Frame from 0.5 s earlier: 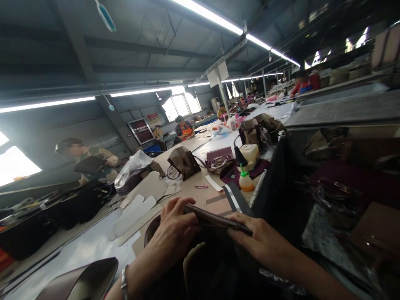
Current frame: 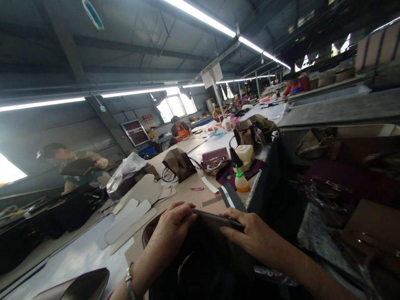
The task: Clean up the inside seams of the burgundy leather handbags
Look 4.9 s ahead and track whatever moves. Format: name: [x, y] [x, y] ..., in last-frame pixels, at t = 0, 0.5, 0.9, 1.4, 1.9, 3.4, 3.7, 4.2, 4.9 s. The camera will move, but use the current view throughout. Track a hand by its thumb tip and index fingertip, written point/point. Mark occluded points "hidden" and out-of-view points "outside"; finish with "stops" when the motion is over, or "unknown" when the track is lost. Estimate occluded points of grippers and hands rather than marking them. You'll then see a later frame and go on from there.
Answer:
burgundy leather handbag with olive lining: [203, 258] [199, 258] [205, 261] [213, 264] [213, 268] [195, 274] [195, 270] [194, 248] [194, 243]
left hand: [195, 215]/[199, 220] [192, 215]/[197, 220] [212, 233]/[218, 227] [216, 226]/[223, 228] [216, 221]/[223, 226] [185, 219]/[187, 224] [185, 218]/[186, 225] [187, 216]/[190, 224] [193, 218]/[195, 227]
right hand: [225, 229]/[216, 221] [218, 228]/[215, 225] [226, 229]/[216, 221] [231, 224]/[224, 220] [232, 227]/[227, 225] [224, 232]/[227, 235] [214, 224]/[222, 230] [204, 220]/[208, 223] [199, 223]/[206, 223]

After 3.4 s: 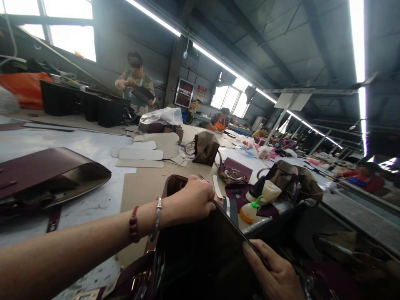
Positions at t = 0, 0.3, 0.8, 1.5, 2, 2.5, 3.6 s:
burgundy leather handbag with olive lining: [194, 254] [196, 252] [206, 234] [209, 230] [199, 248] [199, 240] [204, 230]
left hand: [212, 204]/[210, 210] [213, 203]/[209, 209] [215, 203]/[212, 211] [220, 209]/[213, 217] [215, 209]/[218, 214] [211, 193]/[209, 197] [211, 187]/[207, 193]
right hand: [244, 250]/[238, 253] [237, 234]/[235, 244] [229, 221]/[227, 226] [226, 220]/[225, 224] [230, 218]/[227, 223] [230, 213]/[228, 221] [221, 202]/[216, 202]

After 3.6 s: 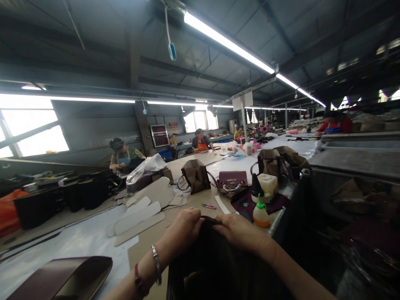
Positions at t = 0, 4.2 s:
burgundy leather handbag with olive lining: [212, 267] [205, 288]
left hand: [202, 218]/[201, 226] [183, 243]/[181, 252]

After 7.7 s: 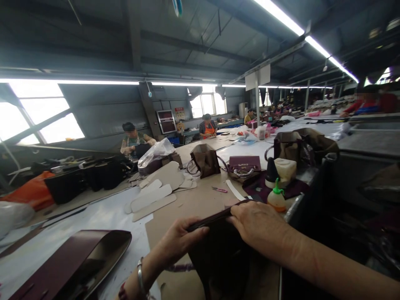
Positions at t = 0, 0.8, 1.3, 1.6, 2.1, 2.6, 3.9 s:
burgundy leather handbag with olive lining: [231, 262] [230, 258] [234, 258] [233, 260] [234, 261] [239, 262] [250, 260]
left hand: [208, 229]/[210, 230] [209, 224]/[213, 227] [210, 225]/[212, 232] [212, 229]/[214, 226] [218, 231]/[224, 232] [225, 222]/[215, 238] [247, 224]/[253, 229]
right hand: [231, 216]/[235, 222] [228, 212]/[232, 217] [230, 214]/[237, 220] [231, 214]/[237, 219] [231, 214]/[238, 218] [243, 217]/[244, 220] [250, 214]/[247, 213]

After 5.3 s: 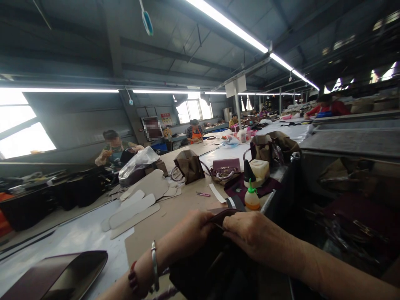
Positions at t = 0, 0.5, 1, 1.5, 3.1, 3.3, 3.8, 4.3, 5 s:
burgundy leather handbag with olive lining: [219, 267] [228, 267] [233, 265] [224, 266] [222, 284] [214, 276] [204, 266] [203, 263] [218, 255]
left hand: [217, 225]/[227, 231] [224, 227]/[228, 236] [228, 229]/[231, 236] [225, 224]/[233, 232] [223, 241]/[226, 242] [212, 232]/[223, 234] [206, 232]/[220, 230] [206, 228]/[220, 228] [224, 215]/[235, 217]
right hand: [228, 230]/[226, 234] [232, 215]/[232, 217] [230, 215]/[226, 218] [262, 245]/[249, 222] [251, 242]/[237, 217] [235, 236]/[225, 221] [217, 225]/[217, 227] [228, 234]/[227, 225] [248, 221]/[250, 218]

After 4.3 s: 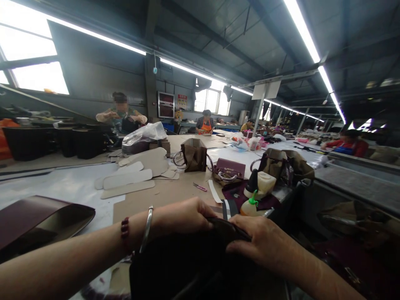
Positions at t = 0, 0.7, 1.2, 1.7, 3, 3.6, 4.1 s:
burgundy leather handbag with olive lining: [197, 265] [214, 261] [223, 267] [230, 271] [230, 276] [238, 277] [227, 268]
left hand: [211, 231]/[224, 235] [230, 222]/[240, 227] [240, 226]/[247, 230] [241, 231]/[250, 235] [242, 232]/[247, 238] [251, 234]/[256, 239] [246, 224]/[248, 227]
right hand: [230, 244]/[229, 233] [256, 238]/[259, 236] [273, 242]/[263, 238] [268, 239]/[258, 230] [259, 247]/[253, 232] [261, 243]/[260, 251] [263, 247]/[258, 245]

